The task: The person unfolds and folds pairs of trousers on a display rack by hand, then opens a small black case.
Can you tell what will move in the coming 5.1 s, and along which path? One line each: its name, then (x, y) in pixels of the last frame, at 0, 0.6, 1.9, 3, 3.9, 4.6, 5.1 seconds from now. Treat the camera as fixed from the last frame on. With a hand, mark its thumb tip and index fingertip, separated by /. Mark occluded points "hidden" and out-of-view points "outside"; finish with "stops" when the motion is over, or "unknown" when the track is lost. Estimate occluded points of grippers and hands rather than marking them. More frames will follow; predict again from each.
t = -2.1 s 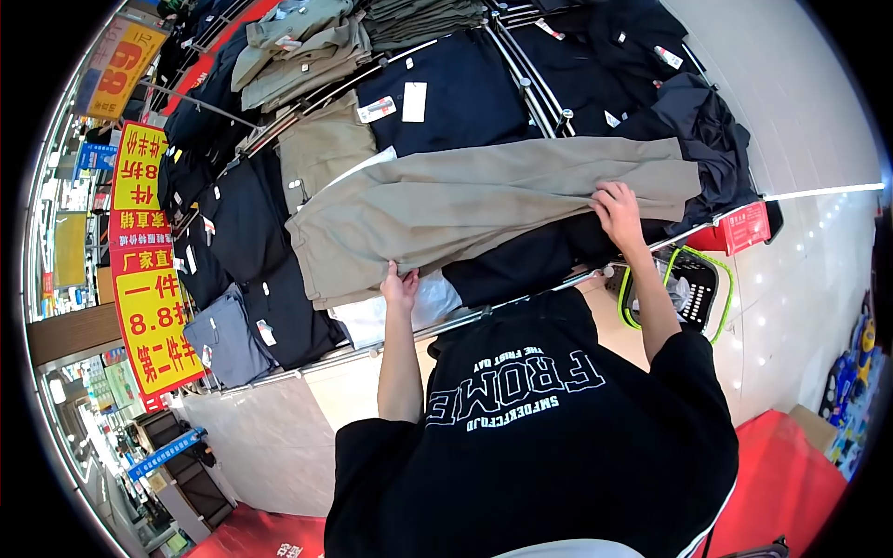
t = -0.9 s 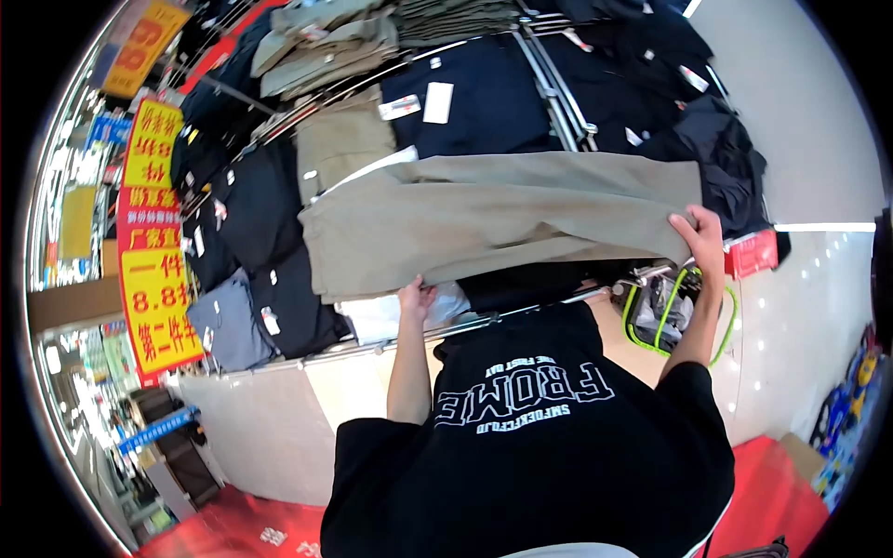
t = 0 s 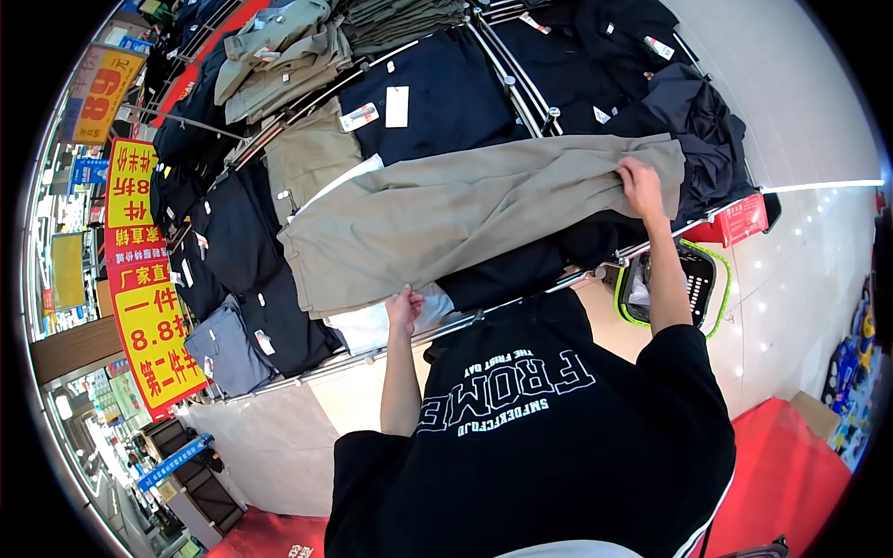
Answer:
khaki trousers: (467, 208) (473, 206) (478, 200) (437, 216) (495, 200) (504, 196) (504, 192)
left hand: (406, 284)/(412, 292) (419, 257)/(416, 260) (376, 278)/(359, 279) (318, 308)/(302, 302) (326, 302)/(321, 304) (338, 303)/(332, 305) (339, 305)/(334, 306)
right hand: (618, 169)/(621, 162) (654, 185)/(670, 171) (671, 161)/(690, 167) (674, 201)/(673, 199) (661, 206)/(670, 212) (685, 153)/(682, 144) (674, 201)/(673, 197)

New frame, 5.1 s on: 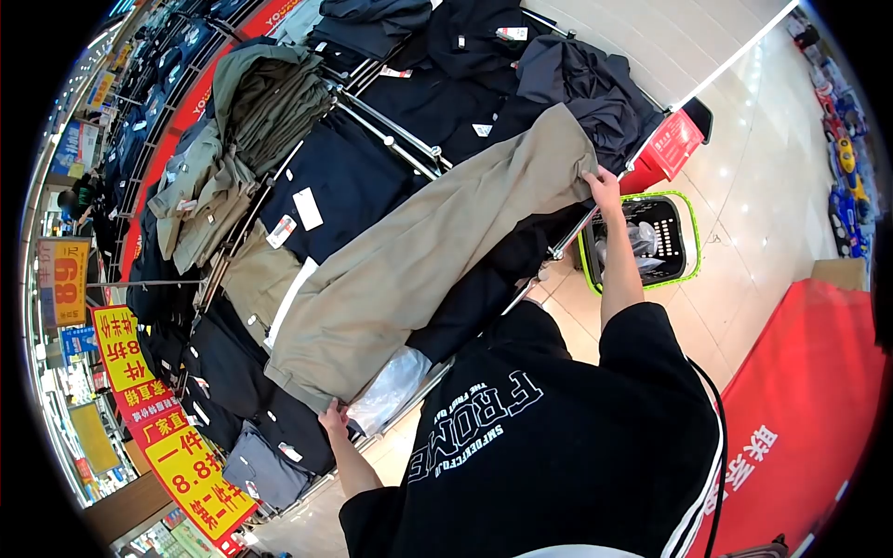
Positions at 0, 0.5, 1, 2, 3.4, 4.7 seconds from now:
khaki trousers: (423, 246) (422, 246) (420, 252) (409, 279) (377, 303) (371, 274)
left hand: (335, 398)/(331, 400) (335, 397)/(332, 402) (336, 397)/(332, 401) (351, 422)/(350, 421) (261, 474)/(267, 475) (346, 387)/(342, 390)
right hand: (582, 172)/(581, 168) (582, 180)/(591, 177) (574, 186)/(592, 195) (566, 195)/(568, 197) (564, 71)/(551, 79) (494, 183)/(503, 168)

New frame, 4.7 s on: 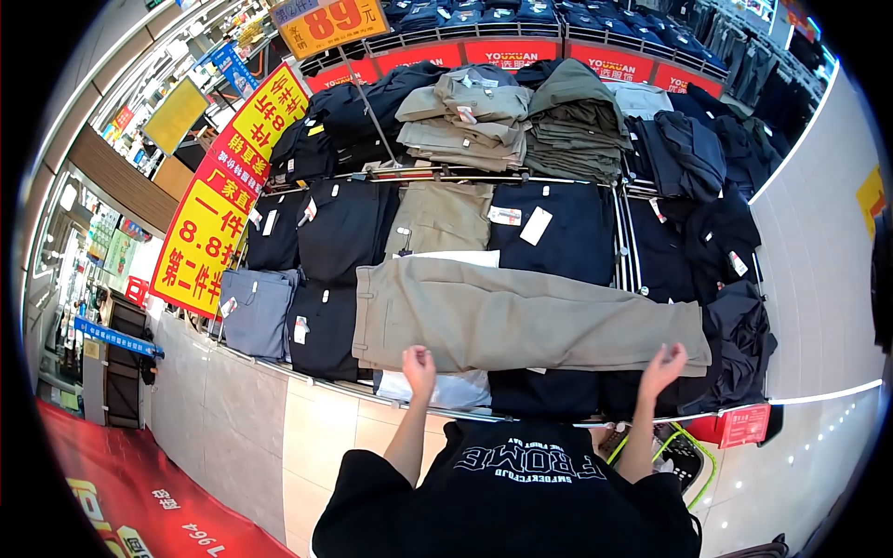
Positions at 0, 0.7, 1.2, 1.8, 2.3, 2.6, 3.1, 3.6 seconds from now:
small black case: hidden hidden hidden hidden (364, 484) (347, 515) (317, 527) (289, 454)
left hand: (427, 354)/(422, 352) (468, 463)/(471, 463) (491, 473)/(489, 461) (467, 486)/(470, 469) (351, 492)/(352, 484) (329, 493)/(327, 484) (312, 490)/(321, 480) (261, 465)/(277, 439)
right hand: (666, 347)/(678, 344) (573, 385)/(577, 376) (570, 401)/(571, 394) (529, 422)/(529, 420) (469, 435)/(469, 431) (361, 504)/(345, 480) (324, 522)/(306, 505) (287, 465)/(278, 439)

